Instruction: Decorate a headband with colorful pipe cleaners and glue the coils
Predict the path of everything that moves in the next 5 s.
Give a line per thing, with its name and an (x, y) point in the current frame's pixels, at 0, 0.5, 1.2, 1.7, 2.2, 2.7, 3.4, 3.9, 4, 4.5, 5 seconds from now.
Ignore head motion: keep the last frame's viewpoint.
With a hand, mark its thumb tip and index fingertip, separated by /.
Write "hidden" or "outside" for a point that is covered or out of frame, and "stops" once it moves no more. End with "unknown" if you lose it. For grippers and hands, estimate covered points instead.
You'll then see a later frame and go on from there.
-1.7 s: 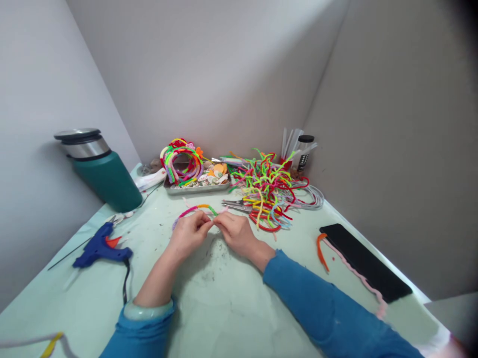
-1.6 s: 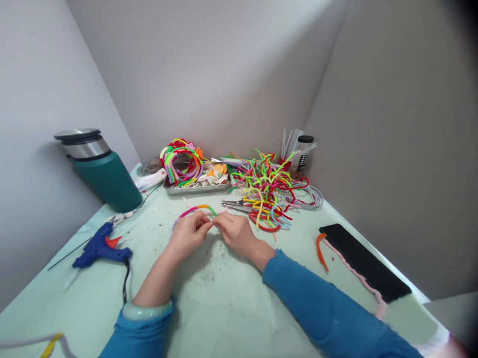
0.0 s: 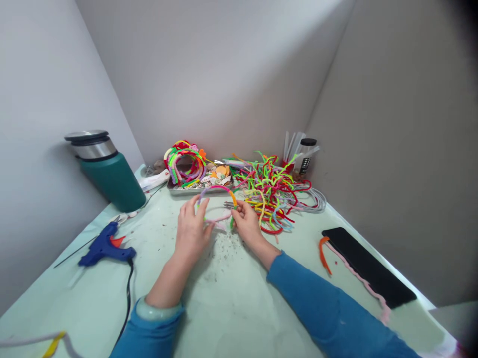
multicolored wrapped headband: (218, 187) (214, 190) (214, 196) (212, 197) (214, 207) (214, 211) (219, 220) (222, 227) (222, 230) (225, 237) (225, 237)
pale yellow pipe cleaner: hidden hidden hidden hidden hidden hidden hidden (240, 203) (232, 208) (220, 219) (234, 205)
left hand: (211, 221)/(211, 201) (197, 207)/(200, 200) (198, 205)/(203, 203) (196, 206)/(198, 201) (203, 208)/(205, 208) (207, 210)/(207, 220) (213, 217)/(212, 225) (216, 223)/(215, 226) (218, 224)/(216, 225) (214, 221)/(213, 220) (198, 220)/(202, 218)
right hand: (233, 211)/(232, 203) (231, 213)/(229, 209) (230, 213)/(227, 210) (228, 215)/(226, 209) (229, 214)/(224, 214) (228, 215)/(224, 216) (258, 198)/(258, 195) (242, 206)/(241, 206) (235, 213)/(232, 211) (227, 220)/(222, 221) (240, 205)/(238, 213)

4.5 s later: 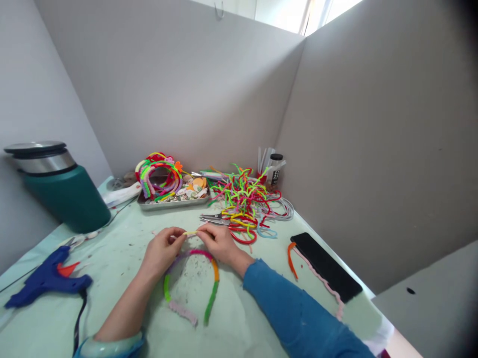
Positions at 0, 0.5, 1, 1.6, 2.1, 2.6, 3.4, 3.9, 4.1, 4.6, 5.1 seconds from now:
pale pink pipe cleaner: (186, 236) (186, 236) (186, 236) (186, 236) (186, 236) (188, 226) (187, 228) (192, 235) (191, 237) (191, 237) (193, 234)
pale yellow pipe cleaner: (192, 234) (208, 218) (212, 215) (211, 216) (214, 212) (231, 214) stops
left hand: (187, 236)/(186, 235) (170, 236)/(175, 233) (171, 235)/(175, 235) (173, 230)/(171, 226) (175, 237)/(177, 238) (176, 231)/(174, 236) (182, 231)/(182, 226) (191, 236)/(192, 237) stops
right hand: (200, 234)/(195, 235) (214, 217)/(213, 225) (222, 210)/(220, 218) (225, 210)/(223, 218) (220, 218)/(214, 211) (203, 232)/(201, 238) (201, 230)/(199, 236) (196, 238)/(191, 239) (199, 236)/(194, 235) (197, 239)/(194, 239) (198, 232)/(196, 236)

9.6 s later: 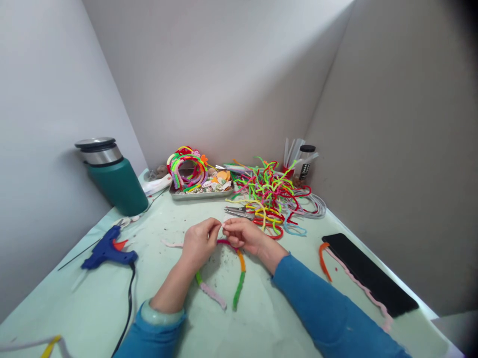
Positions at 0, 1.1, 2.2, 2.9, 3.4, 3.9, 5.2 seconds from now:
right hand: (225, 229)/(226, 230) (227, 225)/(227, 230) (227, 224)/(226, 227) (228, 221)/(225, 220) (225, 225)/(224, 228) (229, 221)/(230, 225) (226, 227)/(223, 228)

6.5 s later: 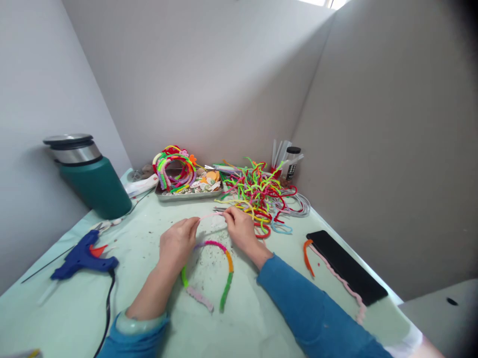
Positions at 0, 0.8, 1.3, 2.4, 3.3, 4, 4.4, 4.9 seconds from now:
pale pink pipe cleaner: (211, 216) (214, 208) (228, 197) (239, 201) stops
orange pipe cleaner: (306, 257) (306, 257) (306, 257) (208, 243) (200, 226) (200, 227) (202, 226) (195, 221)
left hand: (198, 224)/(200, 221) (192, 220)/(191, 219) (193, 221)/(191, 216) (195, 231)/(197, 235) (204, 220)/(203, 228) (201, 220)/(198, 231) (204, 224)/(202, 231) (197, 218)/(195, 226)
right hand: (225, 214)/(223, 217) (239, 206)/(236, 209) (246, 201)/(243, 204) (218, 243)/(220, 246) (202, 230)/(207, 236) (205, 230)/(205, 232) (211, 225)/(211, 230) (203, 228)/(201, 229)

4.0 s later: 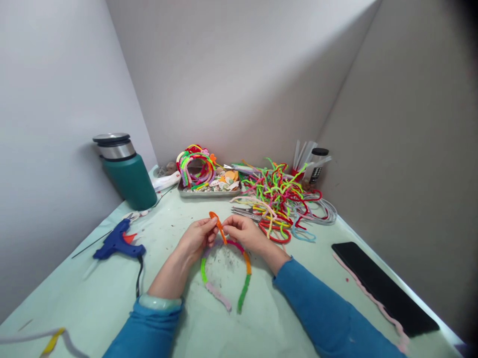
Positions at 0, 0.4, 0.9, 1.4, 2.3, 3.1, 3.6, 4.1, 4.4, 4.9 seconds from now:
orange pipe cleaner: (219, 226) (220, 224) (214, 219) (223, 221) (226, 225) (223, 230) (218, 229) (220, 228) (221, 224) (222, 236)
left hand: (220, 218)/(217, 229) (223, 223)/(220, 229) (216, 217)/(214, 224) (223, 222)/(219, 228) (226, 223)/(222, 233) (220, 218)/(217, 225) (220, 217)/(216, 224) (217, 215)/(218, 225) (224, 226)/(223, 227) (227, 227)/(225, 228)
right hand: (224, 228)/(224, 230) (230, 224)/(229, 229) (222, 227)/(219, 227) (238, 212)/(235, 216) (228, 222)/(227, 226) (223, 227)/(226, 233) (221, 235)/(223, 243) (226, 236)/(226, 244) (224, 232)/(225, 238) (227, 225)/(230, 231)

